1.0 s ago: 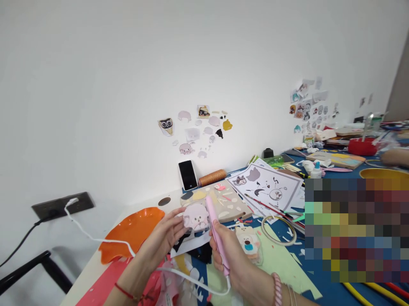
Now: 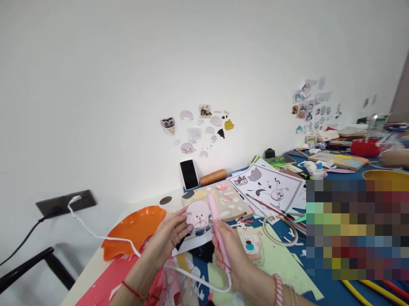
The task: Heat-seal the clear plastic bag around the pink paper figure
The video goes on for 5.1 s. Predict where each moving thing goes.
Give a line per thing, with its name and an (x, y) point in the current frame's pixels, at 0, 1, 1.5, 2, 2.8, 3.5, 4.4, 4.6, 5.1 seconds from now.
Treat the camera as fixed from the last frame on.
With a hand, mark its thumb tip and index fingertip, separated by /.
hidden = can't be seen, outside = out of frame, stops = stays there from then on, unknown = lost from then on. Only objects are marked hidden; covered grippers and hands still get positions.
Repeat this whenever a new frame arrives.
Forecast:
pink heat-sealing iron: (219, 231) (217, 230) (218, 229) (218, 229) (217, 229) (217, 226) (225, 218) (218, 219) (214, 223)
pale pink paper figure: (198, 216) (197, 215) (199, 213) (198, 212) (197, 212) (196, 211) (182, 206) (181, 206) (186, 207)
clear plastic bag: (199, 218) (198, 217) (200, 215) (198, 214) (198, 213) (197, 212) (185, 206) (184, 206) (188, 208)
left hand: (188, 216)/(190, 207) (190, 212)/(190, 218) (189, 209)/(193, 213) (188, 213)/(187, 207) (186, 215)/(187, 210) (189, 209)/(185, 206) (184, 207)/(179, 204) (182, 202)/(176, 199) (189, 206)/(180, 201)
right hand: (216, 219)/(214, 234) (213, 219)/(212, 236) (213, 217)/(214, 236) (213, 216)/(214, 235) (213, 216)/(213, 235) (213, 215)/(212, 233) (224, 206)/(214, 220) (218, 209)/(211, 220) (211, 214)/(208, 227)

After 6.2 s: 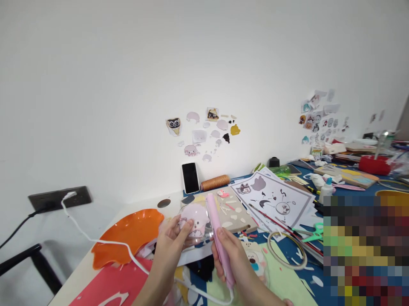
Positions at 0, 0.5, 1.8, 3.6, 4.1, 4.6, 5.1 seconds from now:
pink heat-sealing iron: (220, 238) (222, 237) (203, 250) (203, 253) (214, 242) (207, 250) (209, 246)
pale pink paper figure: (194, 221) (198, 222) (168, 237) hidden (177, 250) (176, 242) (185, 241)
clear plastic bag: (195, 223) (198, 223) (167, 240) hidden (177, 251) (176, 243) (183, 243)
left hand: (199, 219)/(191, 213) (197, 221)/(193, 217) (172, 223)/(169, 233) unknown
right hand: (216, 225)/(214, 245) (220, 225)/(216, 246) (203, 242)/(198, 255) (201, 243)/(201, 263) (214, 232)/(204, 246) (206, 241)/(203, 259) (209, 237)/(203, 254)

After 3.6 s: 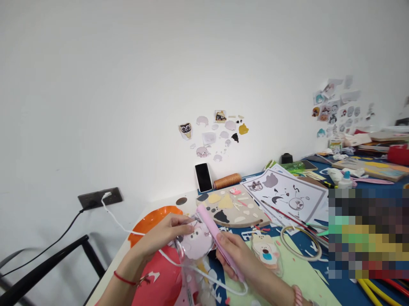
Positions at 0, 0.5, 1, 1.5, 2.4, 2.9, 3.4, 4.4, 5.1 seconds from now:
pink heat-sealing iron: (219, 240) (228, 231) (222, 237) (223, 235) (235, 228) (230, 222) (232, 229) (222, 247) (142, 301)
pale pink paper figure: hidden (197, 236) (196, 230) (203, 229) (210, 228) (206, 221) (202, 215) (181, 205) (105, 255)
clear plastic bag: hidden (197, 237) (196, 231) (201, 231) (210, 231) (206, 223) (203, 216) (183, 205) (105, 255)
right hand: (216, 231)/(218, 249) (227, 222)/(219, 235) (220, 230)/(220, 246) (223, 226)/(219, 242) (234, 218)/(227, 236) (227, 212)/(221, 226) (230, 219)/(222, 228) (214, 239)/(218, 249) outside

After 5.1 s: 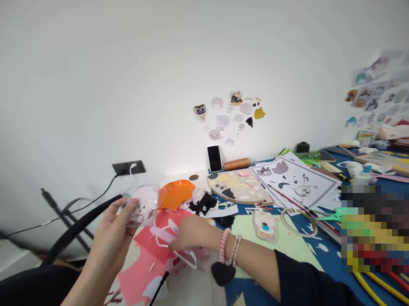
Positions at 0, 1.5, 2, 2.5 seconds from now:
pink heat-sealing iron: (167, 237) (180, 221) stops
pale pink paper figure: (141, 205) (218, 234) stops
clear plastic bag: (141, 205) (218, 236) stops
left hand: (142, 200)/(132, 202) (210, 226)/(199, 221) (207, 224)/(199, 222) (205, 223)/(200, 222)
right hand: (169, 251)/(185, 246) (241, 240)/(236, 235) (241, 241)/(235, 242) (234, 246)/(228, 223)

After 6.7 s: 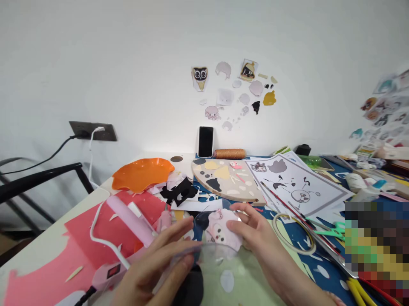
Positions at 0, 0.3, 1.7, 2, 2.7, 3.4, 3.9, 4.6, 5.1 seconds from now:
pale pink paper figure: (224, 229) (231, 223) (218, 258) (218, 258) (218, 258) (218, 258) (218, 258) (217, 265) (247, 172)
clear plastic bag: (203, 262) hidden hidden hidden (178, 218) (179, 222) (177, 222) (178, 209) (178, 210)
bright pink and white paper figure: (236, 166) (236, 166) (236, 166) (236, 166) (218, 184) (180, 222) (186, 214) (175, 207) (176, 210)
right hand: (225, 220)/(229, 210) (235, 210)/(238, 204) (214, 262)/(208, 234) (230, 159)/(232, 163) unknown

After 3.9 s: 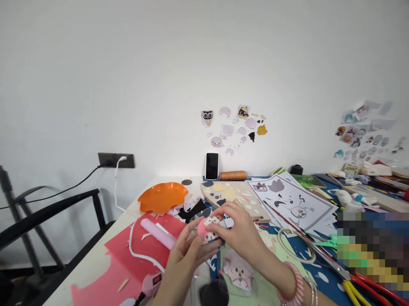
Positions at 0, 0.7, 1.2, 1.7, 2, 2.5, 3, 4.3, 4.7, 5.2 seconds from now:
pale pink paper figure: (238, 270) (239, 270) (253, 192) (245, 181) (246, 186) stops
clear plastic bag: (208, 233) (204, 224) (204, 226) (206, 228) (205, 228) (204, 224) (205, 227) (197, 224) (203, 226) (202, 227)
bright pink and white paper figure: (213, 227) (201, 223) (202, 226) (205, 228) (204, 227) stops
clear plastic sheet: hidden hidden hidden hidden (244, 273) (252, 267) (257, 240) (199, 225) (205, 227) (204, 230)
left hand: (207, 228)/(201, 219) (196, 229)/(187, 220) (198, 231)/(190, 221) (201, 226)/(194, 220) (195, 230)/(190, 221) (196, 229)/(192, 219) (199, 228)/(192, 219) (198, 231)/(186, 218) (195, 232)/(190, 214) (202, 231)/(195, 216)
right hand: (207, 227)/(211, 223) (244, 303)/(227, 262) (254, 204)/(247, 183) (240, 178)/(238, 178) (232, 264)/(240, 255) (243, 251)/(243, 249) (250, 224)/(248, 231) (213, 229)/(223, 237) (214, 225)/(225, 232) (214, 227)/(223, 231)

